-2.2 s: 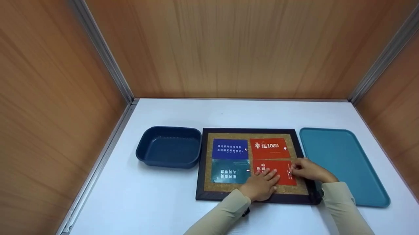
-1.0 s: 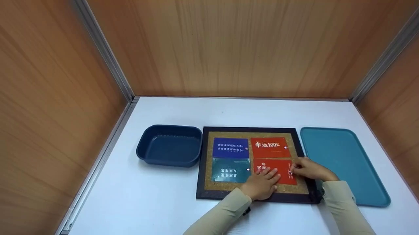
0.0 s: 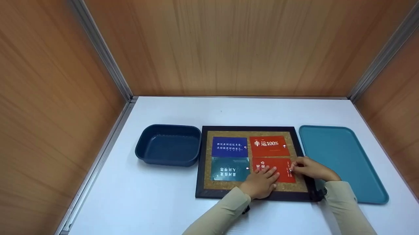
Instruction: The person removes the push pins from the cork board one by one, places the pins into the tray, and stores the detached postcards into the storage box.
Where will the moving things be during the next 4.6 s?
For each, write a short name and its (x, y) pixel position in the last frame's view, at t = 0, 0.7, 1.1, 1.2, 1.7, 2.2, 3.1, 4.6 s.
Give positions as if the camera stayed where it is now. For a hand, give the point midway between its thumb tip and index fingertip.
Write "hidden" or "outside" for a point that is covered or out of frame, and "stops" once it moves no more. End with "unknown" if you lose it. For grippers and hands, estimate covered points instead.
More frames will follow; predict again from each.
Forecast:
silver push pin: (290, 170) (292, 166) (294, 163) (295, 162) (305, 159) (312, 158) (323, 156) (334, 159)
right hand: (289, 170) (290, 165) (292, 162) (294, 162) (302, 158) (310, 157) (322, 156) (333, 160)

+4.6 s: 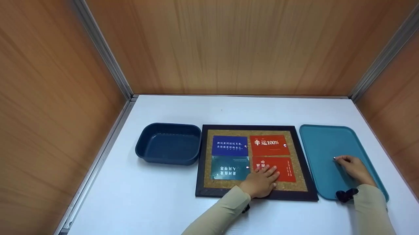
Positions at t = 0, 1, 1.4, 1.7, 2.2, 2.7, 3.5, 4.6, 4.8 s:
right hand: (333, 160) (334, 161) (334, 161) (335, 161) (338, 159) (337, 152) (318, 145) (301, 152) (298, 153)

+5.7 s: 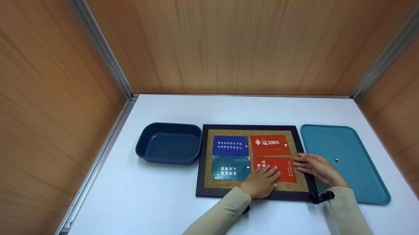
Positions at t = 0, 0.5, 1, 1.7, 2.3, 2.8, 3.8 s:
right hand: (296, 154) (297, 154) (297, 153) (295, 155) (291, 158) (288, 166) (288, 166)

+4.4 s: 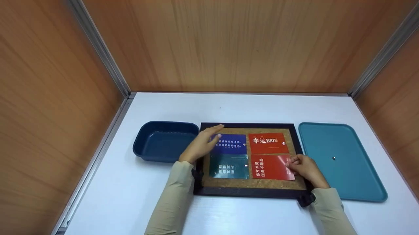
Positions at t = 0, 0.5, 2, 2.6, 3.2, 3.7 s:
left hand: (220, 130) (187, 121) (136, 129) (134, 135) stops
right hand: (286, 165) (286, 165) (286, 165) (285, 165) (285, 163) (284, 155)

